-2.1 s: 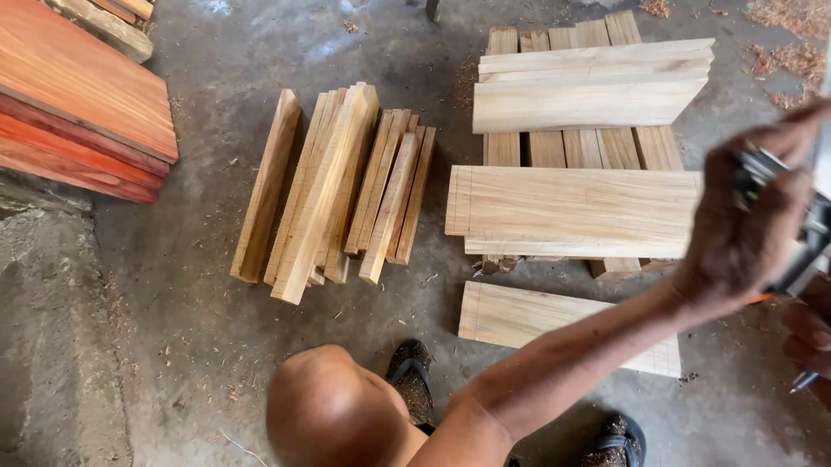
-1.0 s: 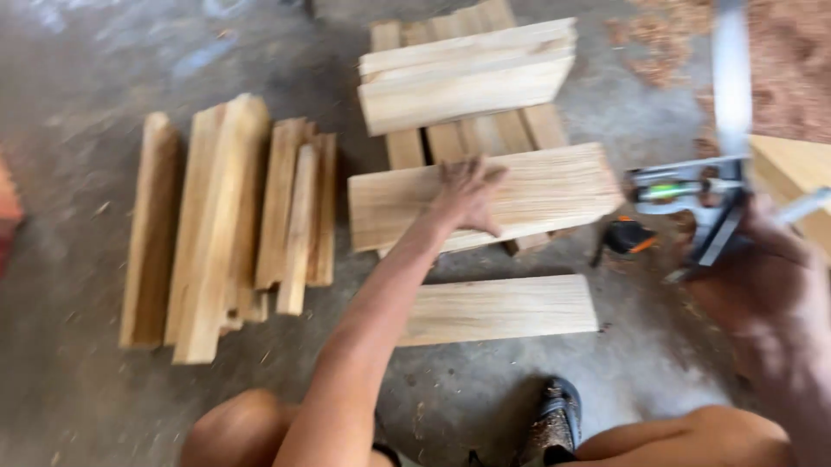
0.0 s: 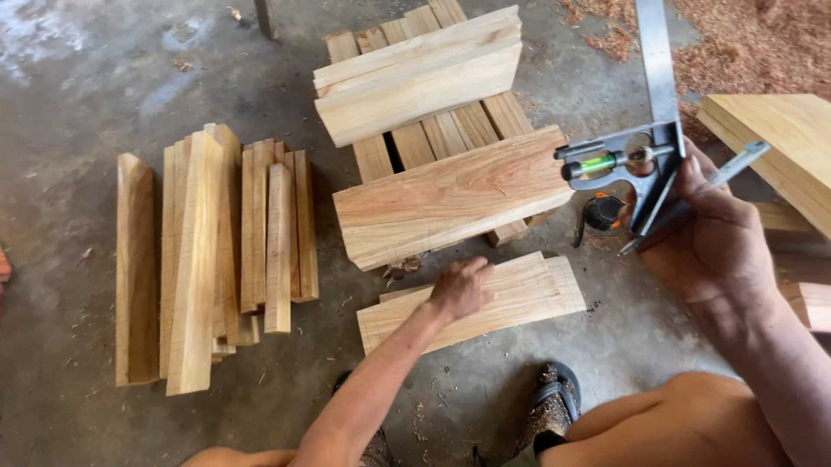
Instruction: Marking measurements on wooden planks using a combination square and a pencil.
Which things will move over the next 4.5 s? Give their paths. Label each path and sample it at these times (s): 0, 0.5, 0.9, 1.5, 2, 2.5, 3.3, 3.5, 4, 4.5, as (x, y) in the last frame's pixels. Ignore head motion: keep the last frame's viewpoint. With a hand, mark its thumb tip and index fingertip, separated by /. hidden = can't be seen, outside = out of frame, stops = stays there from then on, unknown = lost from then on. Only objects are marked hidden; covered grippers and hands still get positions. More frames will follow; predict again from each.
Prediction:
combination square: (656, 145) (659, 139) (654, 142) (596, 179) (575, 196) (544, 227) (520, 205) stops
blue-grey marking pen: (697, 196) (697, 191) (694, 193) (609, 216) (591, 232) (579, 261) (547, 253) stops
reddish-grained wooden plank: (451, 195) (451, 195) (448, 198) (447, 197) (433, 201) (425, 202) stops
left hand: (494, 300)/(491, 267) (561, 267)/(575, 232) (457, 184)/(432, 159) (321, 240)/(327, 248) (318, 226)/(320, 234) (445, 223)/(428, 206) (506, 244)/(527, 204) stops
right hand: (692, 158)/(662, 144) (702, 157)/(671, 127) (689, 161)/(665, 134) (608, 195)/(598, 181) (588, 214)/(580, 198) (570, 243)/(562, 229) (540, 235)/(535, 219) stops

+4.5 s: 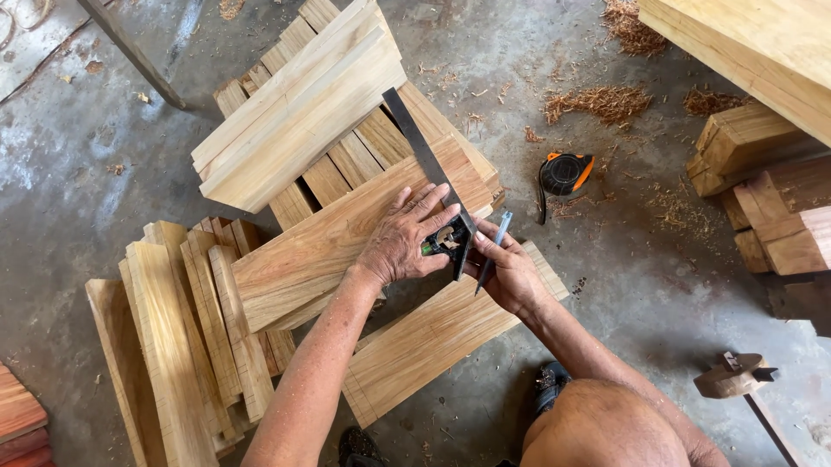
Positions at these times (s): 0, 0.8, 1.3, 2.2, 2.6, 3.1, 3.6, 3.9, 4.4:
blue-grey marking pen: (493, 252) (534, 227) (458, 148) (500, 207) (469, 150) (509, 209) (504, 220) (505, 220) (502, 206)
left hand: (445, 259)/(455, 207) (445, 261)/(456, 209) (447, 270)/(458, 214) (447, 267)/(460, 213) (446, 266)/(458, 211) (447, 266)/(458, 212) (462, 258)/(472, 204) stops
right hand: (481, 235)/(468, 219) (531, 203)/(506, 205) (447, 152)/(441, 143) (489, 224)/(481, 215) (454, 158)/(452, 149) (488, 226)/(486, 218) (485, 207)/(480, 212) stops

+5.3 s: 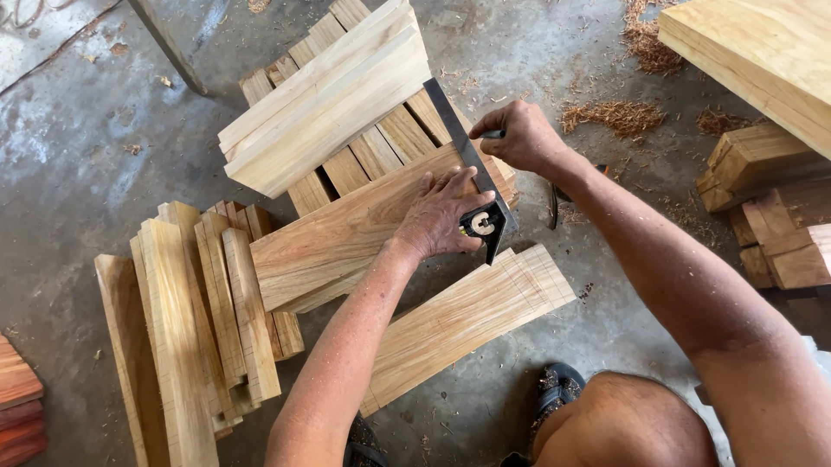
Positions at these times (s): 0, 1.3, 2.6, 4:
combination square: (480, 192) (362, 271) (328, 243) (310, 236)
blue-grey marking pen: (490, 135) (467, 294) (385, 262) (382, 254)
left hand: (475, 249)/(491, 197) (366, 285)/(388, 272) (378, 266)/(365, 226) (378, 257)/(359, 213)
right hand: (484, 144)/(475, 132) (460, 313)/(468, 290) (381, 279)/(370, 256) (378, 270)/(363, 244)

